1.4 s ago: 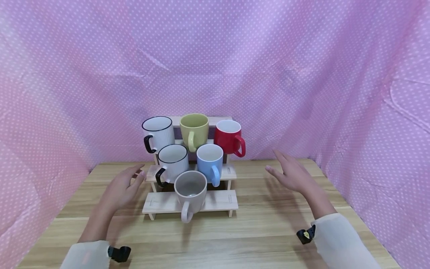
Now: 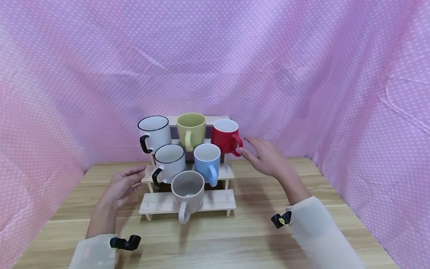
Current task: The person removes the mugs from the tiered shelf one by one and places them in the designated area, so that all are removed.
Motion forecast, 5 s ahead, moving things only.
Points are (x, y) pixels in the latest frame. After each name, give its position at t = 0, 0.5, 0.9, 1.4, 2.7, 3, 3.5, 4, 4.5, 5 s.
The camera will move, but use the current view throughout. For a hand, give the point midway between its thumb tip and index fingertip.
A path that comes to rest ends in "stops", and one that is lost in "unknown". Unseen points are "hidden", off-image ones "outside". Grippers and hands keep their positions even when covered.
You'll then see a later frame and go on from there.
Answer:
red mug: (226, 136) (226, 136) (225, 136) (226, 137) (266, 144) (277, 149) (283, 158) stops
right hand: (240, 145) (237, 145) (236, 143) (238, 143) (276, 149) (285, 154) (291, 163) (294, 166) (294, 167) (297, 162)

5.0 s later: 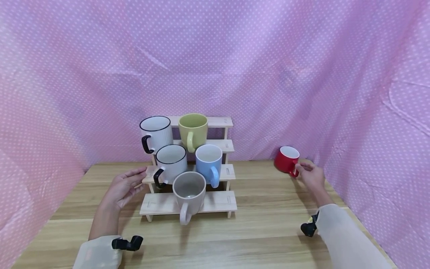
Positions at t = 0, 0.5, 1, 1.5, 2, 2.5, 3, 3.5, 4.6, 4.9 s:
right hand: (299, 164) (294, 148) (273, 139) (251, 137) (228, 138) (206, 142) (192, 148) (184, 147) (186, 143) (188, 140)

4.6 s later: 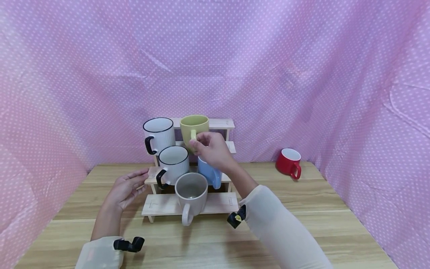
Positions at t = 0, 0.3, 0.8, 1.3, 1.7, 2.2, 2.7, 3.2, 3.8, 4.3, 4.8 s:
yellow-green mug: (195, 133) (195, 134) (196, 130) (211, 121) (232, 117) (254, 120) (267, 133) (270, 149) (269, 162) (269, 160) (270, 158)
right hand: (188, 144) (190, 141) (197, 137) (212, 128) (234, 125) (258, 128) (270, 140) (273, 154) (274, 164) (274, 167) (275, 169)

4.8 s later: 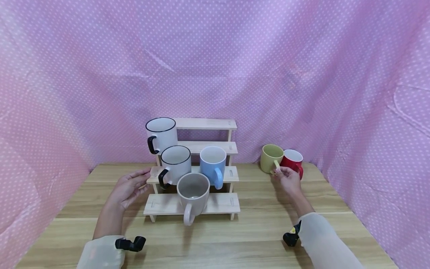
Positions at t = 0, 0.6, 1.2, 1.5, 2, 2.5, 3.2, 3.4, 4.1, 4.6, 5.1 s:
right hand: (277, 170) (277, 171) (277, 170) (278, 170) (281, 158) (267, 145) (229, 139) (220, 138) (190, 139) (168, 142) (148, 147)

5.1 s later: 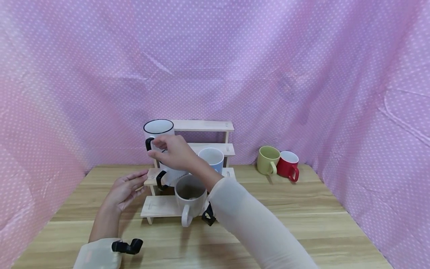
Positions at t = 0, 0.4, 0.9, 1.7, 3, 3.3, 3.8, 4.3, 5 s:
white mug with black rim and handle: (159, 137) (159, 137) (159, 137) (159, 136) (158, 136) (159, 137) (157, 134) (157, 130) (177, 120)
right hand: (146, 148) (145, 148) (141, 154) (144, 151) (145, 137) (146, 135) (149, 134) (150, 130) (173, 122)

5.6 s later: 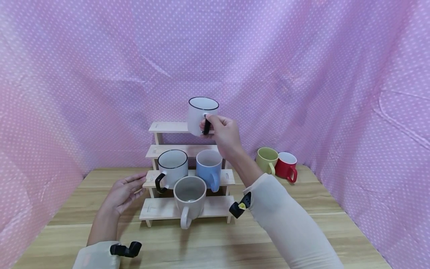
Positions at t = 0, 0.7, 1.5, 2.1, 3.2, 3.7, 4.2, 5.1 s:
white mug with black rim and handle: (202, 116) (233, 115) (252, 134) (246, 152) (245, 164) stops
right hand: (202, 119) (235, 117) (255, 137) (249, 154) (246, 167) (245, 170) (247, 170) (251, 169)

